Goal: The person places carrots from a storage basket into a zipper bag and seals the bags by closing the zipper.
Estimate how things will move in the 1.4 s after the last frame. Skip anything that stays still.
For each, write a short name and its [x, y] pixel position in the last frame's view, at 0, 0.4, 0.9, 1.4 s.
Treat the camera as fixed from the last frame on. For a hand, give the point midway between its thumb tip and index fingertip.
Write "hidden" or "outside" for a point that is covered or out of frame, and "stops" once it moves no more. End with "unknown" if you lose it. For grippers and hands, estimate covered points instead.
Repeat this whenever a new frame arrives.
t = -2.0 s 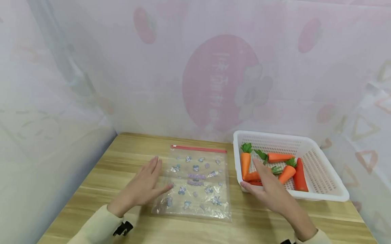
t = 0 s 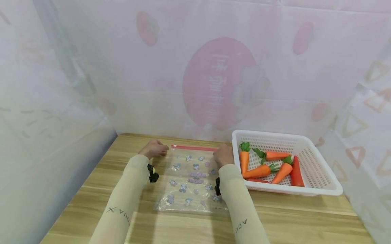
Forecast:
clear printed zipper bag with red zipper: [195, 179] [194, 180] [188, 181] [183, 173]
left hand: [163, 149] [165, 153] [160, 151] [152, 142]
right hand: [213, 155] [212, 156] [213, 153] [210, 143]

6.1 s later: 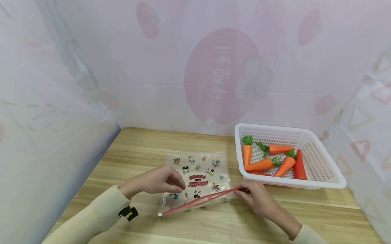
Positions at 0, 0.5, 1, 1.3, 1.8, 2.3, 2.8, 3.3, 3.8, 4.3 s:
clear printed zipper bag with red zipper: [197, 182] [199, 181] [199, 181] [199, 180] [199, 180] [194, 181] [189, 183] [191, 176] [188, 184] [185, 185]
left hand: [179, 191] [194, 201] [194, 204] [196, 201] [200, 202] [194, 195] [183, 184] [173, 180] [184, 184] [191, 183]
right hand: [228, 193] [227, 192] [228, 193] [228, 201] [207, 204] [206, 206] [215, 199] [222, 193] [219, 190] [221, 189]

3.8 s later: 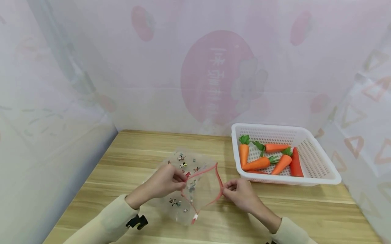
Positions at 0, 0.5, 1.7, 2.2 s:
right hand: [217, 190] [219, 189] [259, 162] [260, 161]

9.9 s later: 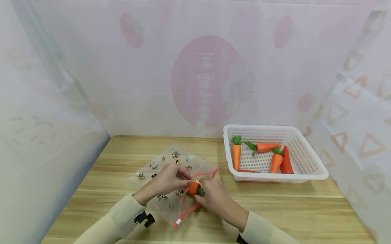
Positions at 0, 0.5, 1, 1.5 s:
right hand: [192, 191] [210, 180] [232, 169] [254, 162]

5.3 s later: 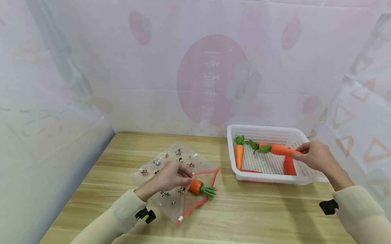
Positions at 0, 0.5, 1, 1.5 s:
orange toy carrot with broad green leaves: [280, 150] [275, 153] [268, 153] [260, 154]
right hand: [288, 155] [284, 157] [278, 158] [271, 159]

